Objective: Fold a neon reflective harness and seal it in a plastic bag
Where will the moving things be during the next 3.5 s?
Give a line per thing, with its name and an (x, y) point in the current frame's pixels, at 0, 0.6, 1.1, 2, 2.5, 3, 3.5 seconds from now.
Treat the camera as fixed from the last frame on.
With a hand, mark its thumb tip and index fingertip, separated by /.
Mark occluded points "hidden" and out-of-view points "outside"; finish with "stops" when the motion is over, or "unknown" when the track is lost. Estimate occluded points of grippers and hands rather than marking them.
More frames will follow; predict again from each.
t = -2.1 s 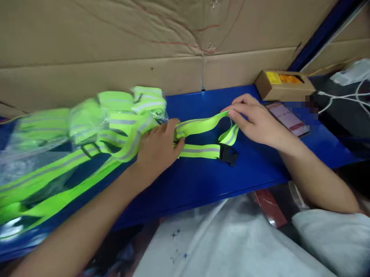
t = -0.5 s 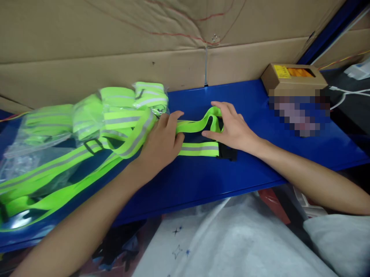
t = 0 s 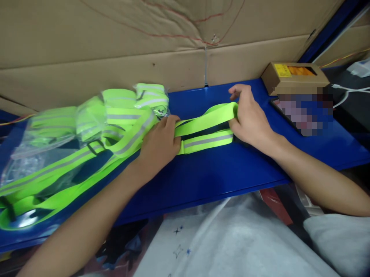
neon green reflective harness with black buckle: (133, 142) (133, 142) (135, 140) (142, 139) (135, 134) (138, 139) (141, 138)
left hand: (175, 136)/(179, 124) (172, 138)/(180, 127) (170, 137)/(180, 128) (189, 141)/(182, 129) (187, 136)/(175, 131) (190, 138)/(180, 129) (182, 134)/(186, 131)
right hand: (227, 117)/(225, 89) (237, 129)/(230, 122) (245, 123)/(234, 120) (242, 126)/(238, 120) (243, 125)/(232, 124) (242, 141)/(228, 127) (254, 156)/(250, 126)

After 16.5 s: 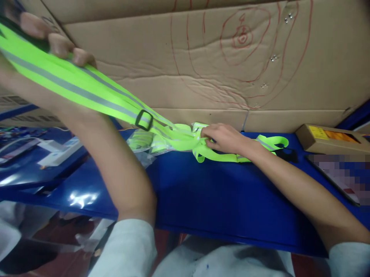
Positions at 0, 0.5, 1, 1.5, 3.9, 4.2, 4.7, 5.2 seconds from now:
neon green reflective harness with black buckle: (176, 137) (190, 123) (199, 106) (233, 150) (226, 158) (233, 153) (228, 156) (225, 163)
right hand: (209, 140)/(205, 142) (217, 118)/(220, 116) (226, 111)/(232, 93) (236, 160)/(235, 140) (297, 180)/(294, 164) (273, 188)/(264, 181) (275, 197)/(264, 188) (275, 198)/(262, 185)

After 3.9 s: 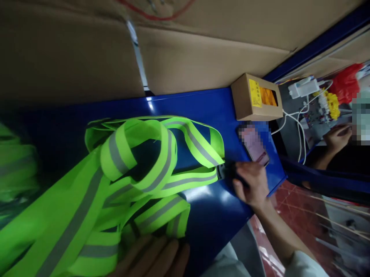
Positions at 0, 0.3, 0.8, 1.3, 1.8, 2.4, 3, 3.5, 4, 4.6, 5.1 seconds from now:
neon green reflective harness with black buckle: (132, 185) (140, 176) (128, 206) (127, 215) (141, 197) (138, 195) (140, 199) (141, 207) (150, 207) (154, 204) (155, 201)
right hand: (231, 181)/(233, 169) (210, 215)/(200, 211) (213, 227)/(201, 224) (212, 222)/(199, 214) (222, 212)/(207, 222) (220, 206)/(197, 216) (217, 206)/(197, 215) (211, 209)/(195, 220) (211, 213)/(199, 218) (217, 209)/(205, 208) (215, 207)/(204, 217)

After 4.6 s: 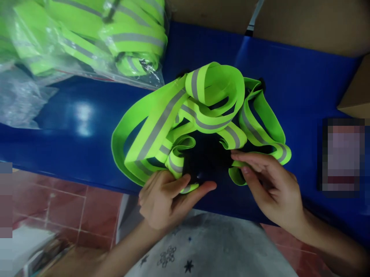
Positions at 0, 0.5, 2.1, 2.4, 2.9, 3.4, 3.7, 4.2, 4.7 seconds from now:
neon green reflective harness with black buckle: (199, 123) (201, 122) (224, 124) (227, 126) (229, 127) (230, 124) (230, 124) (231, 127) (235, 123)
left hand: (199, 180)/(189, 179) (204, 189)/(190, 191) unknown
right hand: (244, 171)/(237, 155) (243, 169)/(233, 161) (257, 176)/(249, 172) (258, 178)/(249, 175) (263, 176)/(253, 172) (263, 172)/(254, 169) (262, 170)/(254, 167) (260, 173)/(251, 170) (261, 172)/(252, 167)

